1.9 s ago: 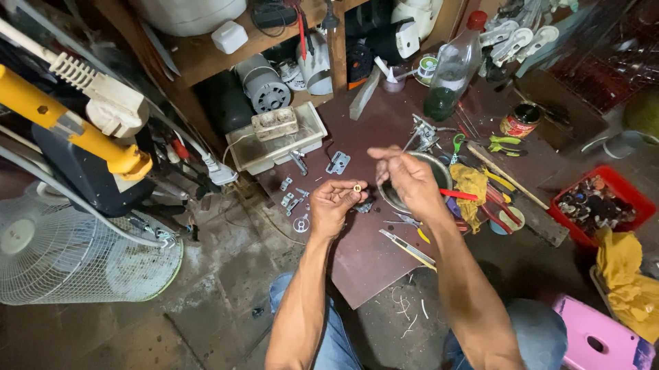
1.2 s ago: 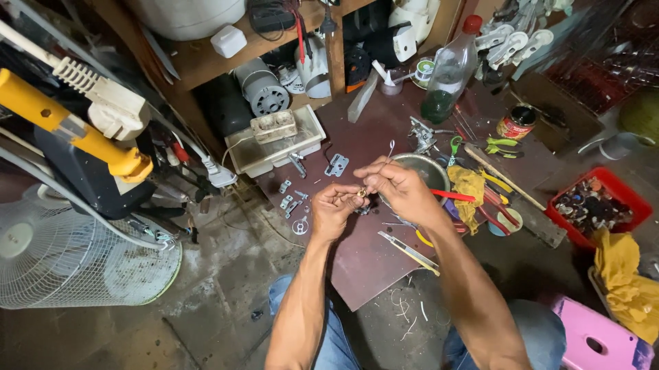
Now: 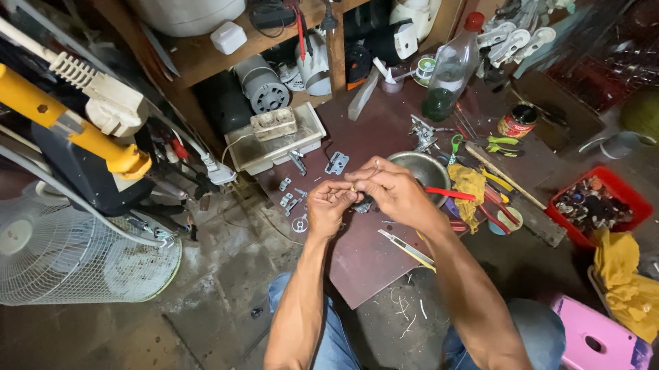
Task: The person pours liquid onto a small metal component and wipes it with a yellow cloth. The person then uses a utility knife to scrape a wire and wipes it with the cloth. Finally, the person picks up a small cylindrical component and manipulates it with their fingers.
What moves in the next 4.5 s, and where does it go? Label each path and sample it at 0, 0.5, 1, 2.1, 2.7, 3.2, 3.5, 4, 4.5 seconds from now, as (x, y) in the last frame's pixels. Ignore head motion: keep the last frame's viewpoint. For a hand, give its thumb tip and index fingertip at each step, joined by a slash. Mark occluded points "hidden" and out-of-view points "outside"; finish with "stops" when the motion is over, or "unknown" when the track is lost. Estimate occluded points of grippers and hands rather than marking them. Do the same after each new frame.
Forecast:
small brass cylindrical component: (354, 188) hidden hidden (340, 180) (336, 181) (338, 182) (340, 182) (342, 184) (344, 187)
thin metal wire with hooked end: (373, 171) (324, 167) (323, 173) (351, 159) (379, 165) (372, 174) stops
left hand: (356, 194)/(350, 186) (294, 175)/(288, 167) (297, 174)/(290, 166) (344, 185)/(339, 174) (343, 187)/(332, 179) (346, 187)/(333, 181) (345, 187)/(332, 182) (346, 189)/(335, 183) (350, 191)/(339, 185)
right hand: (356, 182)/(349, 183) (338, 180)/(338, 182) (339, 189)/(338, 186) (342, 177)/(339, 173) (363, 171)/(360, 162) (355, 178)/(351, 174) (354, 179)/(349, 177) stops

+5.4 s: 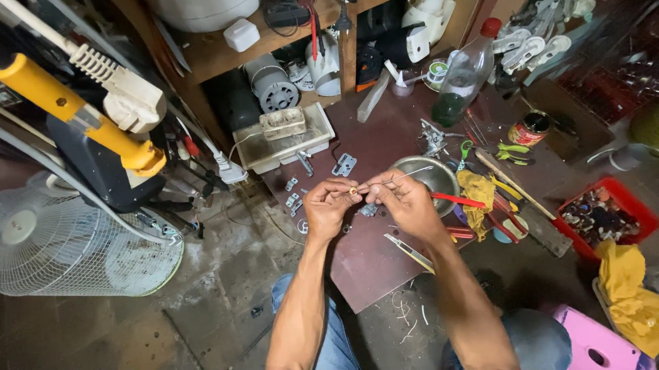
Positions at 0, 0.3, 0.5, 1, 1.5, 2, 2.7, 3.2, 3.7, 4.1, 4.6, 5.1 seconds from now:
thin metal wire with hooked end: (395, 178) (395, 180) (395, 181) (390, 185) (387, 191) (387, 190) (393, 175) (395, 178) (393, 182) stops

